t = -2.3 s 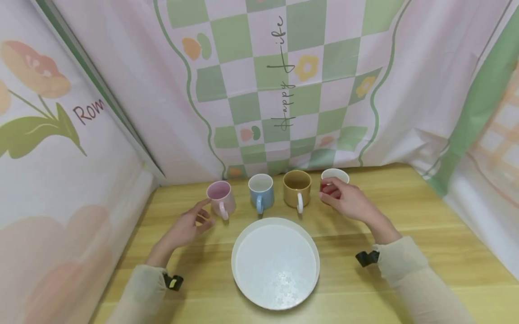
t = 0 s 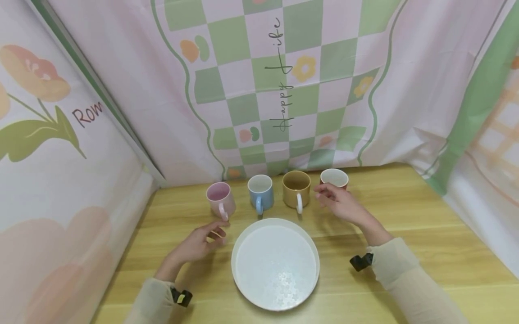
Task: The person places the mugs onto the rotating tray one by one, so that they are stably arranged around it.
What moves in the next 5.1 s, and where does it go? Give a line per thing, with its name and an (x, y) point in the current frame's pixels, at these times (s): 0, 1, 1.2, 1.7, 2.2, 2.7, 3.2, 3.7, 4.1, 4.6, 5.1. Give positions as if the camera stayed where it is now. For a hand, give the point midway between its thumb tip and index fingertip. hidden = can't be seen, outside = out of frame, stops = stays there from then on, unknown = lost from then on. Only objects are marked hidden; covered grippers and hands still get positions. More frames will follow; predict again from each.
right hand: (326, 193) (321, 197) (321, 197) (318, 199) (314, 199) (312, 200) (310, 203) (313, 202) stops

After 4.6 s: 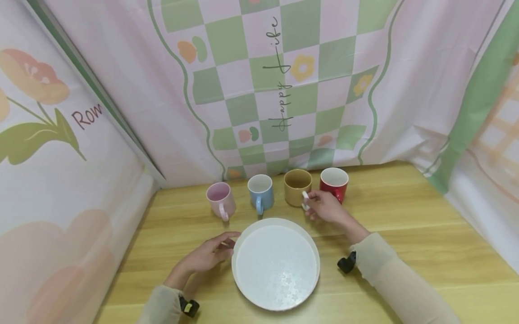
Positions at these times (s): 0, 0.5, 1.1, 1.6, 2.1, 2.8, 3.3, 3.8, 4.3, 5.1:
tan mug with white handle: (298, 188) (298, 188) (299, 188) (298, 189) (293, 191) (288, 195) (283, 198) (277, 204) (269, 212) (260, 223)
right hand: (315, 199) (315, 199) (318, 199) (318, 201) (317, 202) (314, 208) (311, 213) (306, 219) (300, 225) (292, 236)

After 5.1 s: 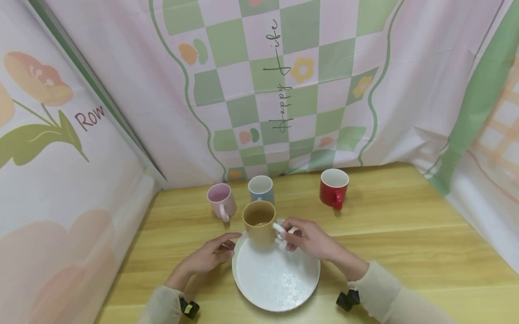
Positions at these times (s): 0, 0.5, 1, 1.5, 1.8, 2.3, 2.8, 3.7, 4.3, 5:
tan mug with white handle: (260, 223) (255, 230) (252, 234) (253, 236) (253, 237) stops
right hand: (292, 237) (287, 242) (285, 245) (287, 246) (286, 245) (285, 241) (285, 232) (284, 227) (294, 215) (308, 204)

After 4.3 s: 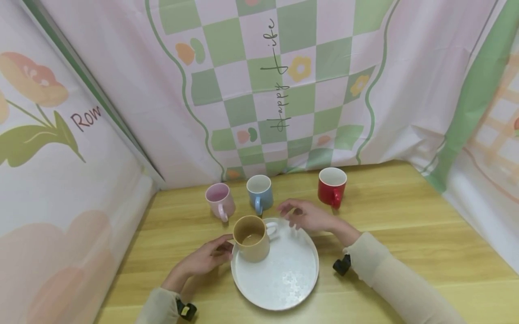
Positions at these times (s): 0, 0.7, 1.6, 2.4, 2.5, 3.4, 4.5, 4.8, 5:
right hand: (292, 214) (306, 203) (317, 197) (328, 192) (330, 191) (342, 187) (354, 187) (353, 190) (351, 192)

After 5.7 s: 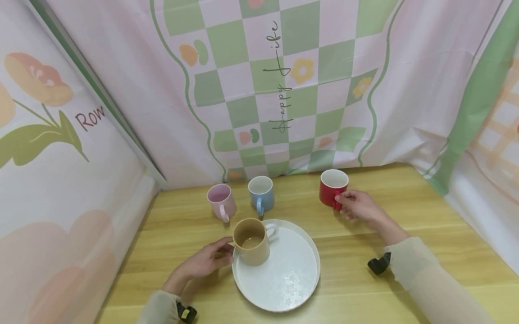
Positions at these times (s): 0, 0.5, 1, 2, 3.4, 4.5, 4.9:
red mug with white interior: (333, 188) (334, 187) (334, 187) (334, 187) (316, 190) (304, 202) (299, 211)
right hand: (346, 198) (351, 196) (351, 198) (352, 197) (340, 204) (332, 219) (330, 226)

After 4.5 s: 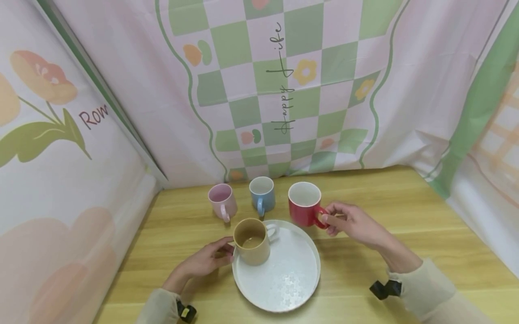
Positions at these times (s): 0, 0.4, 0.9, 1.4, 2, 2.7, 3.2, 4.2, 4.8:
red mug with white interior: (305, 203) (300, 212) (294, 220) (292, 226) (290, 228) (283, 231) stops
right hand: (333, 220) (331, 227) (326, 235) (323, 243) (320, 246) (316, 246) (316, 247) (314, 237) (314, 234)

